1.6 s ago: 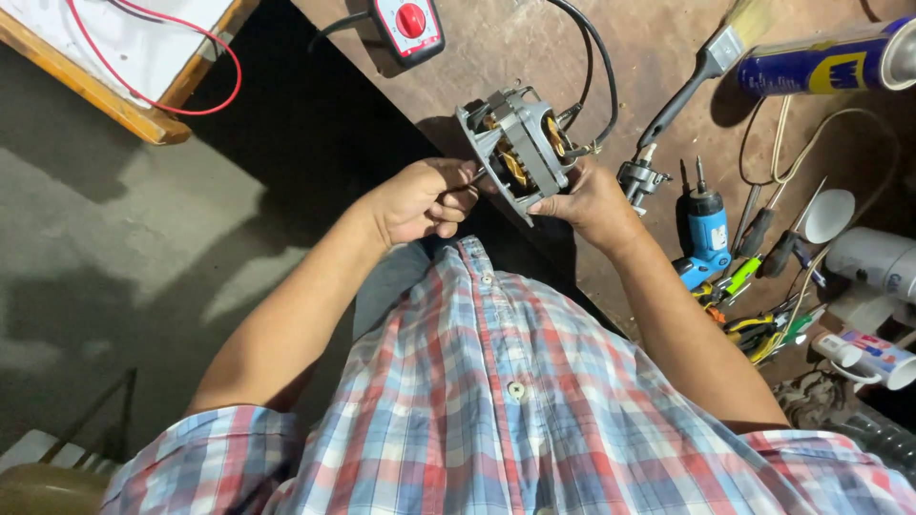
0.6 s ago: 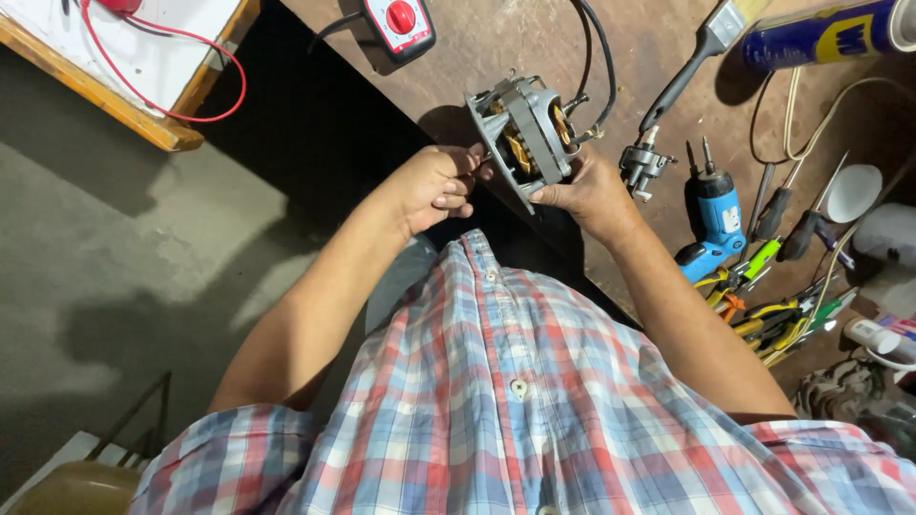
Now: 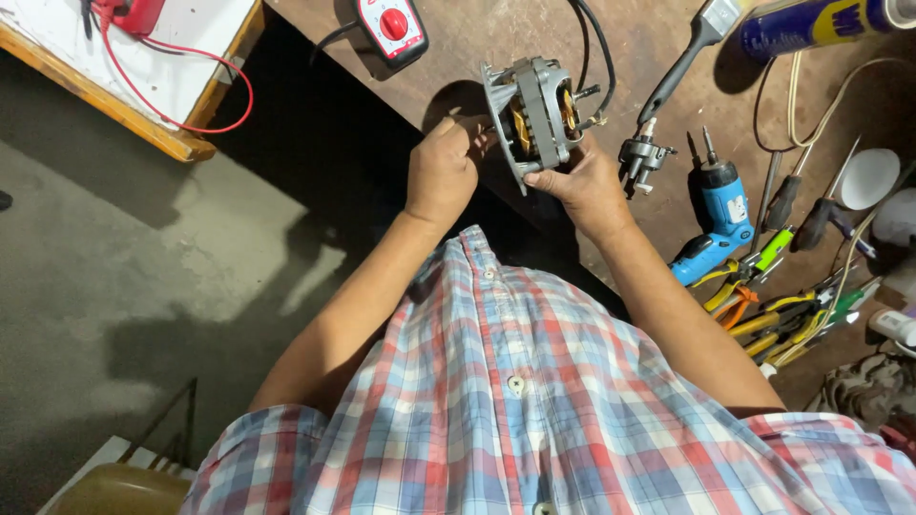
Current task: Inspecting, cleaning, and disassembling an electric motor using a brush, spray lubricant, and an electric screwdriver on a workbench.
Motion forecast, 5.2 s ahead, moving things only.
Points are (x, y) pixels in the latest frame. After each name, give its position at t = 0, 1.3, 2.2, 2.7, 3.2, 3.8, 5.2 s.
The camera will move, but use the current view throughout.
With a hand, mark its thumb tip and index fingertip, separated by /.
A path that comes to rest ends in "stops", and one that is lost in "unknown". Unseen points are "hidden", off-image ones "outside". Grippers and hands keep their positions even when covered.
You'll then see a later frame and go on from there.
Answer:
grey electric motor with copper windings: (532, 120) (587, 97) outside outside outside (536, 48) (542, 73)
blue electric screwdriver: (726, 207) (728, 215) (735, 216) (735, 123) (744, 126) (676, 124) (730, 196)
left hand: (466, 140)/(478, 139) (495, 43)/(490, 34) (502, 3)/outside (599, 40)/(592, 40) outside (535, 6)/(532, 18) outside
right hand: (519, 181)/(544, 130) (704, 241)/(756, 231) (731, 259)/(742, 242) (758, 157)/(754, 124) (759, 150)/(751, 124) (694, 158)/(696, 120) (749, 226)/(738, 204)

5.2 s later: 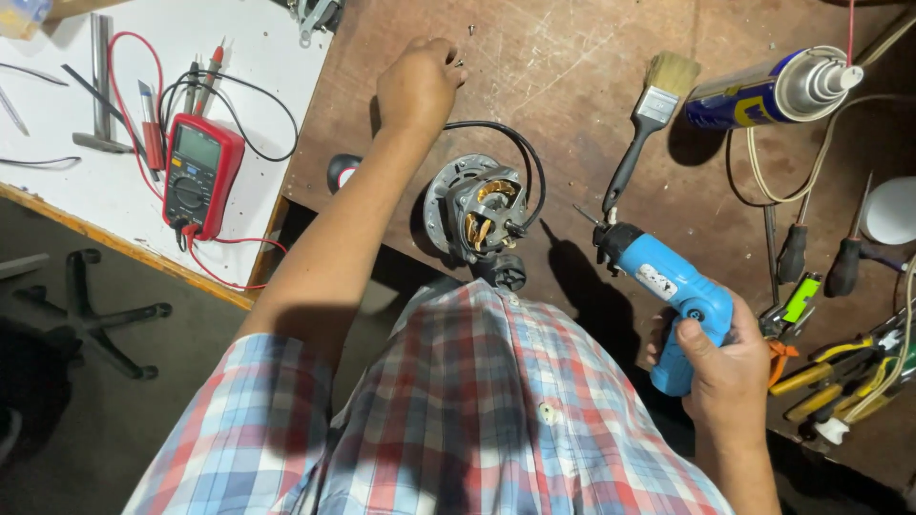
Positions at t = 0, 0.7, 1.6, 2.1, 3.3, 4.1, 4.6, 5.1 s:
blue electric screwdriver: (673, 286) (670, 351) (665, 341) (635, 274) (621, 293) (649, 247) stops
small dark screw: (459, 63) (529, 266) (552, 276) (532, 214) (530, 220) hidden hidden hidden
left hand: (462, 72)/(451, 51) (517, 265)/(521, 268) (549, 269)/(557, 265) (571, 256)/(573, 245) (445, 165)/(445, 149) (439, 163)/(461, 155) stops
right hand: (682, 322)/(692, 287) (716, 428)/(676, 360) (691, 399)/(690, 355) (648, 319)/(667, 296) (620, 348)/(679, 313) (662, 278)/(679, 268) (658, 279)/(674, 268) (656, 279)/(670, 267)

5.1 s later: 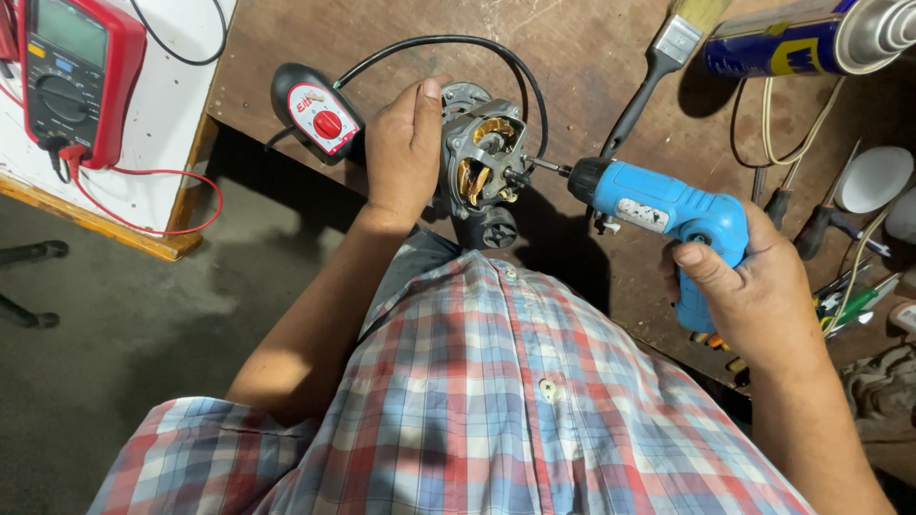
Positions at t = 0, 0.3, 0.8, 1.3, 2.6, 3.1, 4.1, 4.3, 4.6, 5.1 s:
blue electric screwdriver: (667, 209) (667, 208) (666, 208) (666, 207) (674, 233) (697, 232) (647, 276) (639, 280) (634, 270) (634, 261)
small dark screw: hidden hidden hidden hidden outside outside (503, 220) (507, 219) (506, 201) (504, 192)
left hand: (429, 86)/(453, 80) (429, 87)/(453, 81) (430, 87)/(455, 81) (429, 85)/(453, 82) outside outside (493, 213)/(501, 213) (500, 211)/(517, 209) (519, 214)/(532, 211) (518, 212)/(535, 210)
right hand: (679, 247)/(686, 233) (677, 247)/(686, 231) (676, 245)/(681, 229) (679, 243)/(678, 229) (697, 295)/(698, 274) (728, 291)/(708, 260) (687, 337)/(669, 304) (668, 341)/(658, 303) (654, 327)/(656, 299) (657, 321)/(659, 296)

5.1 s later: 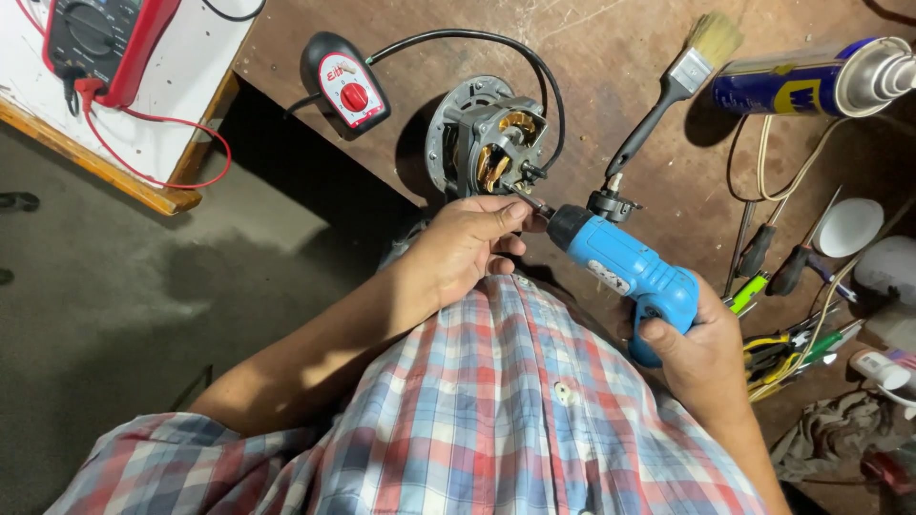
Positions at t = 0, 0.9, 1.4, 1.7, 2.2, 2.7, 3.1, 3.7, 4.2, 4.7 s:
blue electric screwdriver: (630, 269) (634, 262) (632, 259) (631, 260) (630, 258) (627, 258) (628, 259) (627, 256) (630, 258) (707, 220)
left hand: (525, 209)/(540, 210) (433, 154)/(446, 127) (435, 152)/(450, 133) (436, 153)/(449, 136) (436, 153)/(447, 135) (437, 154)/(449, 144) (438, 154)/(448, 143) (435, 154)/(448, 141) (435, 148)/(449, 132) (434, 140)/(447, 121)
right hand: (648, 326)/(649, 306) (644, 318)/(651, 299) (640, 312)/(646, 294) (637, 309)/(644, 299) (636, 308)/(643, 295) (634, 308)/(641, 293) (633, 307)/(643, 299) (632, 304)/(644, 296) (649, 318)/(657, 287) (735, 245)/(702, 242)

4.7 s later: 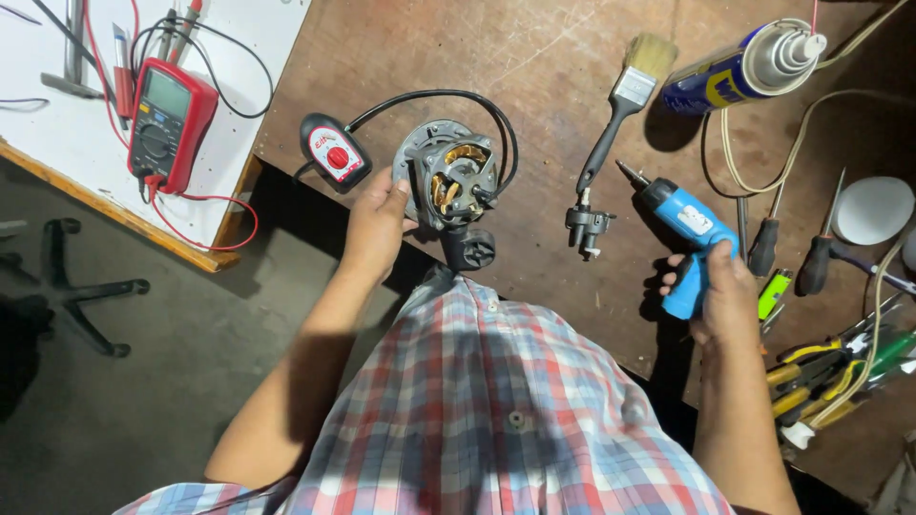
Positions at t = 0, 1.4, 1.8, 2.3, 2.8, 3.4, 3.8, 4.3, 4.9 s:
blue electric screwdriver: (693, 223) (695, 224) (695, 224) (695, 224) (695, 221) (566, 219) (554, 216) (550, 214) (560, 204)
left hand: (405, 183)/(417, 167) (417, 205)/(407, 188) (407, 204)/(391, 178) (405, 203)/(389, 168) (409, 188)/(403, 158) (413, 149)/(425, 153) (412, 151)/(418, 157) (412, 150)/(418, 158) (415, 130)/(428, 144)
right hand: (722, 244)/(698, 247) (495, 221)/(498, 197) (509, 225)/(521, 187) (674, 266)/(716, 244) (686, 262)/(690, 249) (569, 274)/(595, 258) (554, 270)/(578, 248) (551, 269)/(574, 249) (574, 250)/(604, 228)

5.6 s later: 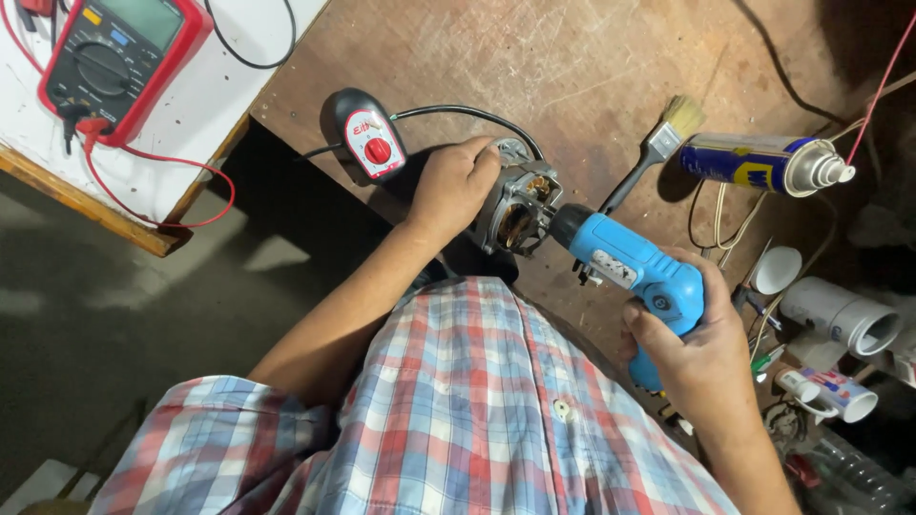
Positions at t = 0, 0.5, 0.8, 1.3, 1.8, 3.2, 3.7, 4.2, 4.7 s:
blue electric screwdriver: (633, 265) (627, 264) (627, 265) (628, 260) (628, 266) (666, 292) (652, 283) stops
left hand: (493, 144)/(509, 151) (494, 138)/(504, 122) (507, 175)/(528, 162) (505, 188)/(525, 177) (513, 186)/(526, 175) (509, 195)/(511, 192) (503, 196)/(511, 177) (508, 190)/(516, 187) (513, 190)/(517, 187)
right hand: (632, 306)/(658, 255) (622, 314)/(648, 264) (625, 312)/(651, 260) (622, 311)/(655, 252) (615, 312)/(649, 255) (664, 331)/(669, 302) (647, 322)/(654, 294) (642, 322)/(649, 294) (641, 320)/(646, 293)

